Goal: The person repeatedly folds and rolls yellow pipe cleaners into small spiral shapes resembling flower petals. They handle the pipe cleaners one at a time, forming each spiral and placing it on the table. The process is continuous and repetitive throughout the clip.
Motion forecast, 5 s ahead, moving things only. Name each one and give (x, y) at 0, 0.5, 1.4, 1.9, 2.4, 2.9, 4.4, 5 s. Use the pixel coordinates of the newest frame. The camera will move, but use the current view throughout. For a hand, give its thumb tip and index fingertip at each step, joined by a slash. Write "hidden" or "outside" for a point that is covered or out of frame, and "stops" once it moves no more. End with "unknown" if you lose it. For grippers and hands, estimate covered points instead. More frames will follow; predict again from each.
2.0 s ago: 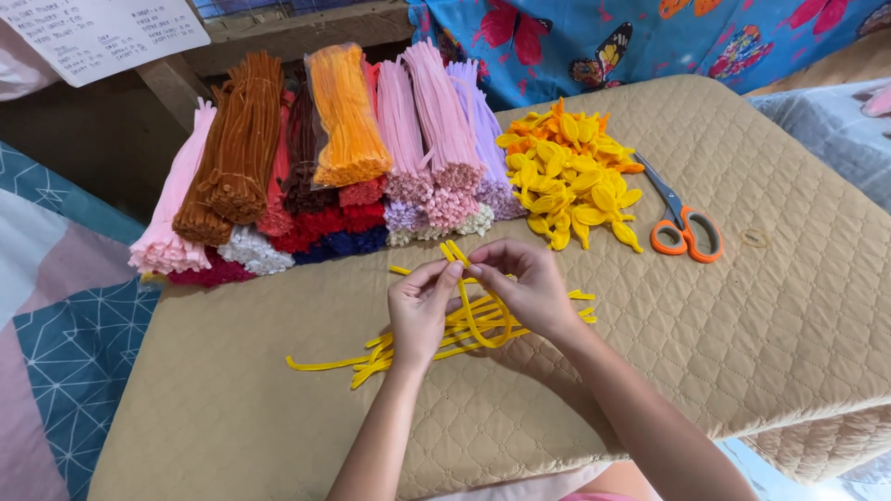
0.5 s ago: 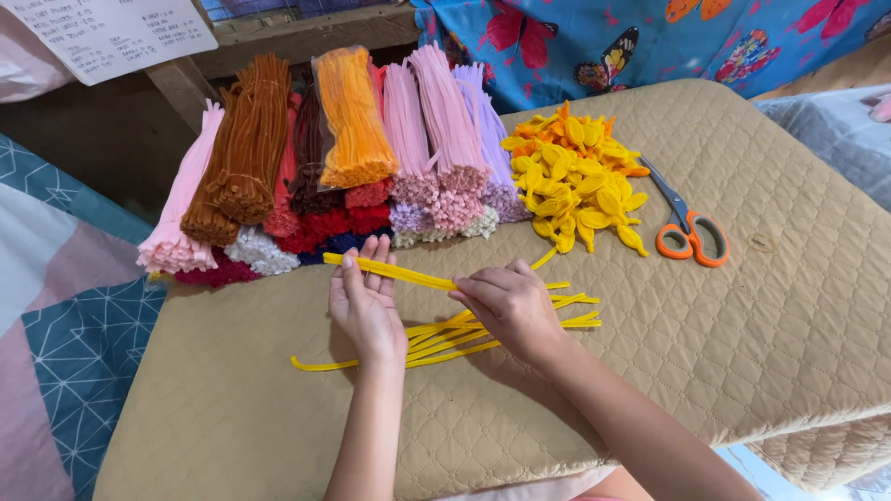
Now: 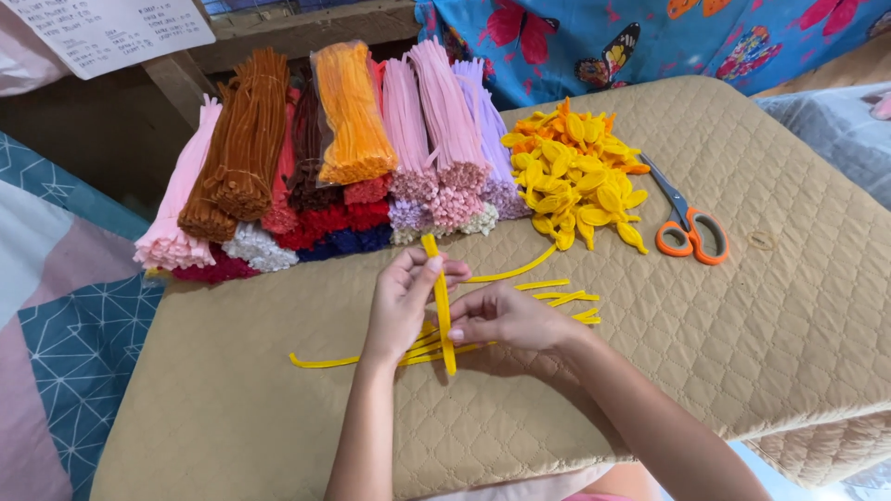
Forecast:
yellow pipe cleaner: (443, 306) (514, 245) (499, 253) (484, 267) (490, 274) (482, 266) (470, 277) (471, 270)
left hand: (437, 259)/(444, 257) (448, 258)/(421, 226) (468, 262)/(466, 252) (458, 260)/(461, 259) (463, 272)/(464, 275) (463, 273)/(465, 270) (462, 277)/(466, 278) (470, 273)/(479, 276)
right hand: (449, 338)/(439, 328) (477, 259)/(475, 254) (471, 255)/(472, 259) (463, 270)/(468, 269) (476, 276)/(474, 270) (480, 272)/(480, 273) (483, 279)/(479, 273) (478, 266)/(478, 272)

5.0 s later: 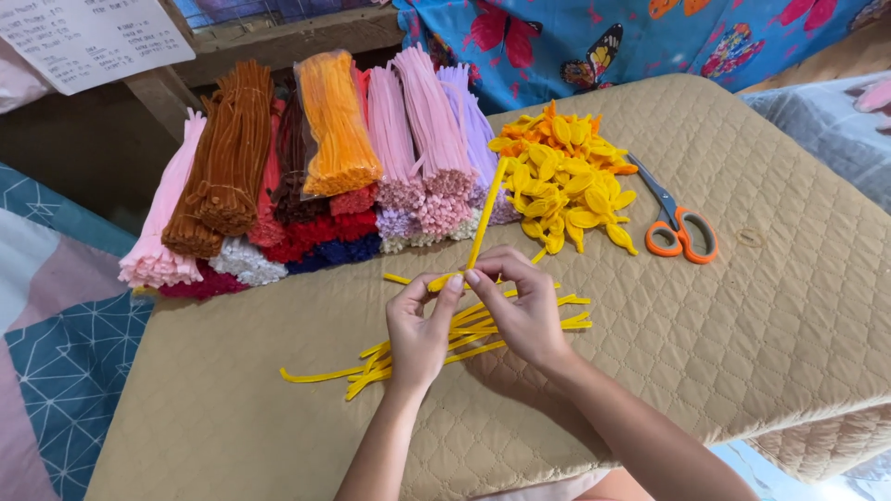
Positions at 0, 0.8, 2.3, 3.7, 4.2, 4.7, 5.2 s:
yellow pipe cleaner: (459, 277) (439, 249) (460, 279) (479, 286) (471, 295) (474, 299) (467, 294)
left hand: (459, 280)/(468, 282) (472, 289)/(472, 267) (457, 280)/(457, 287) (482, 304)/(476, 304) (472, 308)/(473, 308) (475, 314)/(474, 311) (470, 307)/(469, 307)
right hand: (466, 273)/(466, 279) (480, 283)/(485, 288) (467, 293)/(469, 294) (497, 240)/(499, 232) (481, 290)/(476, 289) (484, 299)/(478, 300) (477, 299)/(460, 283)

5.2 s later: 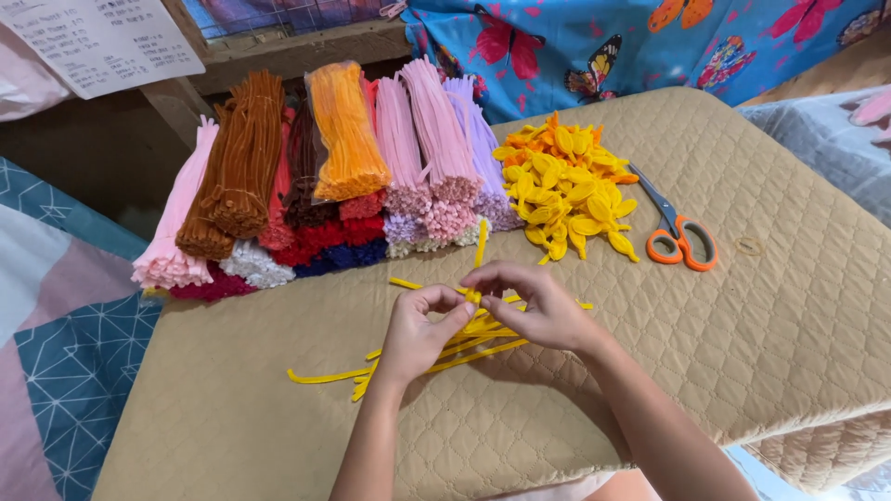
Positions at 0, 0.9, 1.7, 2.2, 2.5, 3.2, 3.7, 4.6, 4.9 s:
yellow pipe cleaner: (473, 296) (483, 282) (483, 297) (484, 308) (458, 280) (454, 281) (425, 282) (441, 287) (452, 294)
left hand: (476, 309)/(475, 309) (481, 305)/(484, 303) (483, 315)/(475, 322) (473, 324)/(473, 324) (459, 282)/(460, 286) (452, 277)/(459, 287) (432, 283)/(435, 288) (455, 287)/(458, 300) (466, 290)/(464, 305)
right hand: (483, 301)/(466, 285) (478, 292)/(472, 290) (503, 265)/(505, 275) (485, 292)/(481, 288) (478, 287)/(478, 276) (468, 302)/(471, 305) (470, 308)/(457, 305) (472, 297)/(462, 296) (480, 293)/(485, 305)

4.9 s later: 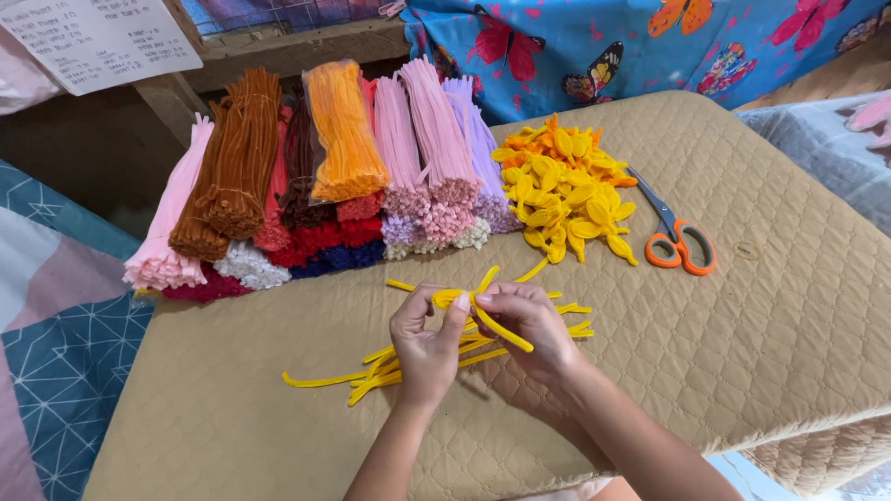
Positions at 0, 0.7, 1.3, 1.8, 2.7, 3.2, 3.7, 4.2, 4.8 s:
yellow pipe cleaner: (451, 299) (464, 296) (468, 295) (471, 330) (489, 309) (466, 284) (465, 294) (441, 294) (446, 295)
left hand: (466, 295)/(464, 310) (480, 294)/(478, 310) (482, 303)/(482, 297) (433, 278)/(429, 267) (486, 322)/(476, 326) (465, 296)/(463, 306) (488, 302)/(478, 303) (458, 289)/(461, 297) (465, 294)/(469, 304)
right hand: (479, 298)/(485, 310) (478, 287)/(482, 296) (482, 309)/(488, 317) (485, 324)/(492, 330) (510, 285)/(501, 287) (480, 311)/(478, 304) (479, 310)/(480, 304) (469, 314)/(468, 296) (479, 302)/(481, 304)

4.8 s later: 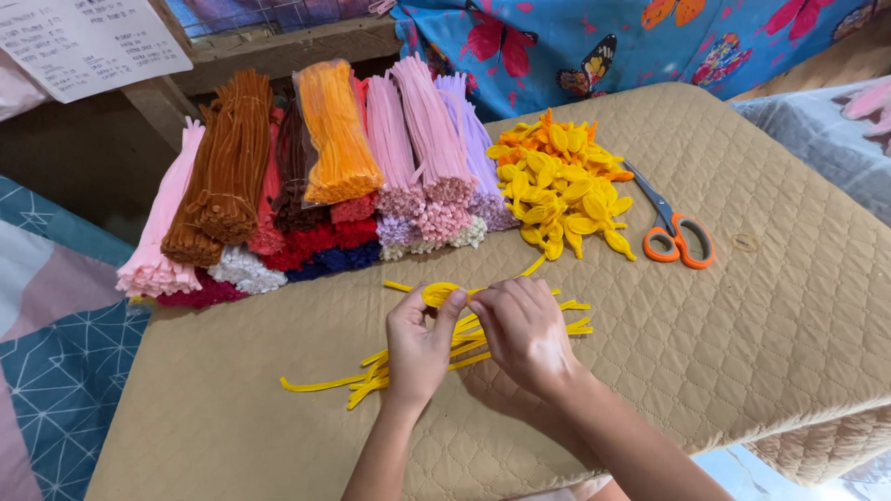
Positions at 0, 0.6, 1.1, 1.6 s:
right hand: (475, 300)/(477, 302) (477, 305)/(467, 297) (473, 306)/(474, 282) (475, 295)/(476, 314)

